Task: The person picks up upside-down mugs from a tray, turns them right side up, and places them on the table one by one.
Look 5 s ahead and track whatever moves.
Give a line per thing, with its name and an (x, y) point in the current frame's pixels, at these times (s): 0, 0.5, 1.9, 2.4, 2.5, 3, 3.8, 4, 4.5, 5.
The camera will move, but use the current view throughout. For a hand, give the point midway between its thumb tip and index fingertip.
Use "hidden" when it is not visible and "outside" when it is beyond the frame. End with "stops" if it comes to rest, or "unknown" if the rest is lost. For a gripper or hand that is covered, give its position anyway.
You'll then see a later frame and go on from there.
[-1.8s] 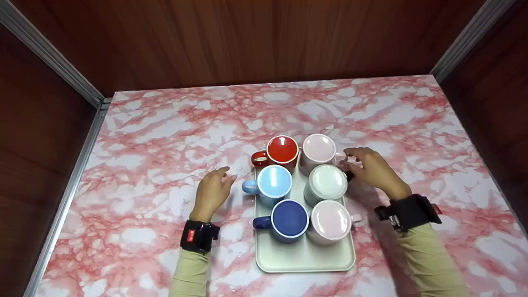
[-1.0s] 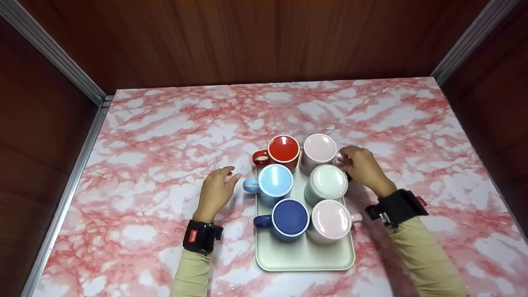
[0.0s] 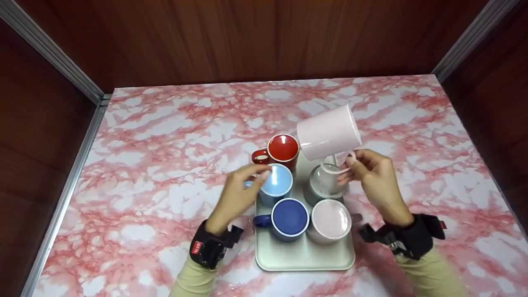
pale pink mug: (329, 133) (316, 146) (226, 131) (225, 138) stops
left hand: (274, 168) (305, 176) (234, 153) (231, 154) (231, 154) (232, 153) (254, 148) (264, 149) (268, 155) (268, 158)
right hand: (349, 158) (328, 175) (380, 159) (373, 170) (372, 172) (370, 176) stops

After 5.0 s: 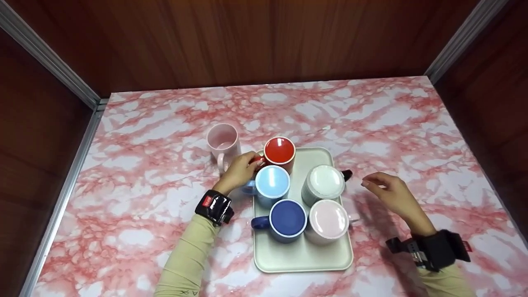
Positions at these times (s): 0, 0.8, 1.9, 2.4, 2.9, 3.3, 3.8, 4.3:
red mug: (279, 153) (275, 147) (314, 153) (322, 160) (323, 161) (322, 163) (315, 166) (314, 158)
left hand: (266, 160) (263, 151) (287, 163) (295, 174) (300, 179) (302, 185) (304, 192) (305, 183)
right hand: (366, 178) (371, 175) (329, 202) (315, 198) (317, 196) (318, 199) (321, 198) (320, 187)

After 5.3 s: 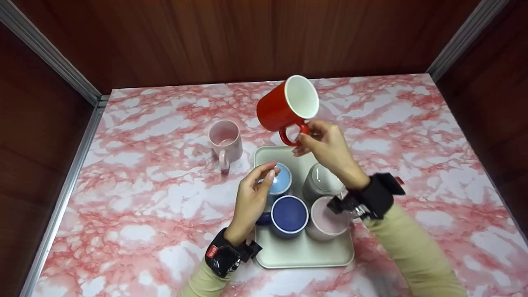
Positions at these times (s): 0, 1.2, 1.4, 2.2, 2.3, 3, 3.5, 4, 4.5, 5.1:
red mug: (287, 105) (268, 118) (266, 119) (261, 123) (261, 123) (256, 124) (256, 125) (255, 125) stops
left hand: (279, 166) (267, 165) (266, 165) (264, 166) (264, 167) (264, 168) (264, 168) (263, 169) stops
right hand: (302, 134) (281, 127) (280, 129) (276, 131) (275, 131) (272, 137) (270, 137) (266, 142) (260, 143) (270, 132)

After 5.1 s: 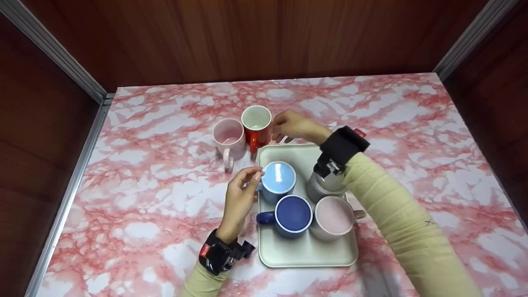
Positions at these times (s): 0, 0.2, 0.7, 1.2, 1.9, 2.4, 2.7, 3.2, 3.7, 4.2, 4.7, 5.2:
light blue mug: (278, 181) (278, 181) (278, 181) (278, 181) (279, 183) (281, 183) (282, 182) (281, 181) (282, 181) (280, 180) (279, 177) (283, 168)
left hand: (265, 170) (264, 169) (258, 171) (259, 175) (262, 180) (266, 184) (268, 186) (268, 185) (269, 185) (268, 184) (268, 182) (269, 175)
right hand: (275, 131) (284, 124) (317, 119) (343, 128) (345, 157) (340, 168) (335, 173) (332, 178) (330, 180) (329, 181) (328, 183) (322, 187)

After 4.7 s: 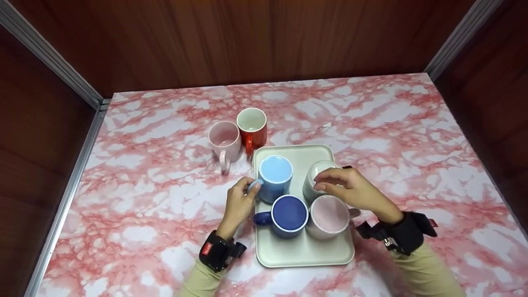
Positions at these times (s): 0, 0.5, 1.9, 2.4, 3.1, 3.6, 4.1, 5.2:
light blue mug: (275, 177) (278, 168) (291, 162) (297, 162) (306, 163) stops
left hand: (264, 182) (264, 176) (272, 176) (277, 178) (288, 180) (291, 182) (293, 184) (299, 185)
right hand: (322, 182) (317, 186) (294, 199) (288, 199) (292, 195) (295, 196) (300, 198) (316, 192)

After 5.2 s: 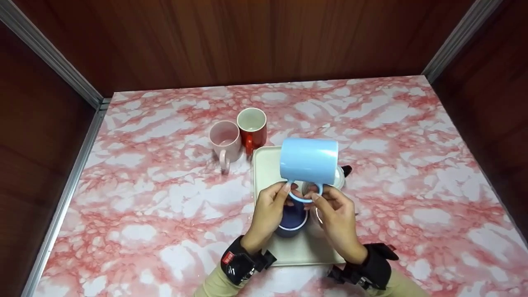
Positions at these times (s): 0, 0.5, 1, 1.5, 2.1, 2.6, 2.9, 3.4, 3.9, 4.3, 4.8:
light blue mug: (309, 162) (307, 161) (305, 160) (310, 157) (321, 150) (320, 144) (321, 140) (319, 132) (310, 127) (302, 127) (290, 120)
left hand: (298, 184) (301, 188) (301, 189) (304, 187) (291, 181) (274, 177) (266, 177) (256, 181) (248, 184) (241, 188) (242, 186)
right hand: (315, 190) (318, 190) (317, 190) (322, 191) (330, 187) (329, 178) (330, 173) (326, 161) (318, 151) (310, 146) (299, 135)

